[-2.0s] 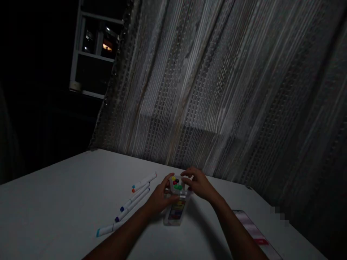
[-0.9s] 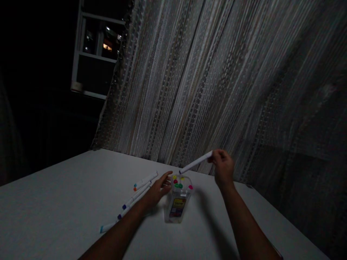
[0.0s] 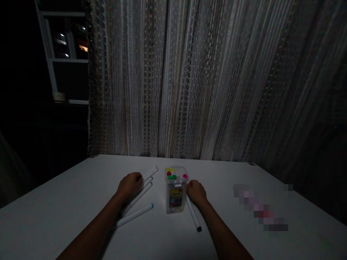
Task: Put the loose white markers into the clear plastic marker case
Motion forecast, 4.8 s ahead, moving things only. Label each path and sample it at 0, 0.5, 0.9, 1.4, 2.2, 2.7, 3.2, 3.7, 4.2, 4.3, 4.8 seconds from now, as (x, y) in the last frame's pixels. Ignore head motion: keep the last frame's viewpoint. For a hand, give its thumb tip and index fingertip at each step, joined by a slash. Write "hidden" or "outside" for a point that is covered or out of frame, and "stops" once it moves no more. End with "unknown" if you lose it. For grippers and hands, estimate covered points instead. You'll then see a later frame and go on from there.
white marker with dark blue caps: (139, 196) (146, 194) (146, 194) (150, 191) (172, 163) (175, 174) (173, 173) stops
white marker with orange caps: (146, 183) (147, 179) (153, 185) (151, 204) stops
white marker with purple caps: (138, 205) (141, 207) (144, 212) stops
left hand: (141, 181)/(142, 181) (142, 184)/(141, 187) (145, 188)/(146, 184) (149, 193)/(148, 195) (175, 158)/(173, 152) (179, 171)/(176, 171) (178, 169)/(175, 170) (157, 177)/(158, 177) (141, 181)/(142, 177) (139, 183)/(140, 175) (140, 183)/(141, 181)

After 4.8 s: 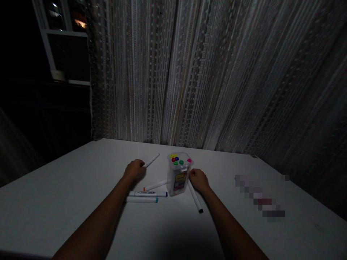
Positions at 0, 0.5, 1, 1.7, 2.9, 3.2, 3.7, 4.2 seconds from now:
clear plastic marker case: (179, 175) (179, 175) (179, 175) (180, 175) (178, 173) (178, 171) (177, 168) (175, 167)
white marker with light blue caps: (150, 162) (150, 151) (163, 133) (197, 143) (181, 160) hidden hidden hidden
left hand: (144, 167)/(145, 166) (143, 150)/(143, 149) (145, 137)/(141, 135) (179, 167)/(175, 151) (181, 172)/(170, 149) (178, 169)/(170, 148) (166, 175)/(170, 163) (163, 179)/(168, 169)
right hand: (189, 172)/(188, 176) (189, 172)/(188, 176) (197, 161)/(195, 164) (193, 137)/(195, 147) (183, 150)/(181, 152) (185, 159)/(186, 150) (175, 173)/(179, 162) (173, 175)/(177, 164)

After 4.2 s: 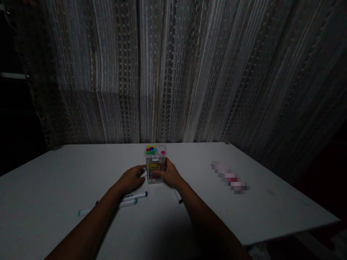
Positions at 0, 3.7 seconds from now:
left hand: (143, 179)/(149, 167) (145, 168)/(146, 162)

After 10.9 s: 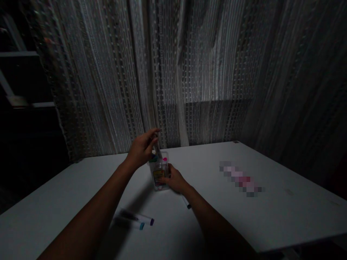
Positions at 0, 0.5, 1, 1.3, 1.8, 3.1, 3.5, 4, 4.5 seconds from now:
white marker with orange caps: (158, 149) (158, 155) (157, 159) hidden hidden hidden hidden hidden hidden
left hand: (158, 139)/(160, 131) (160, 148)/(164, 143) (157, 156)/(161, 154) (157, 158)/(156, 158) (155, 157)/(156, 154) (167, 166)/(165, 151) (159, 163)/(158, 152) (160, 165)/(157, 156) (161, 165)/(159, 156)

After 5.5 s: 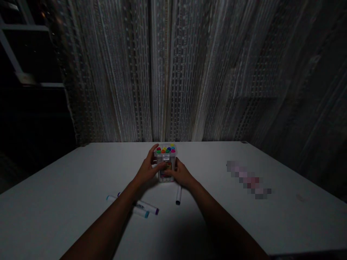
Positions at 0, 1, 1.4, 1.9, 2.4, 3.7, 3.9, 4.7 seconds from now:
left hand: (165, 163)/(159, 145) (162, 148)/(163, 146) (158, 152)/(160, 146) (161, 156)/(160, 146) (164, 160)/(160, 146) (165, 155)/(161, 146) (165, 159)/(159, 145) (165, 160)/(159, 145)

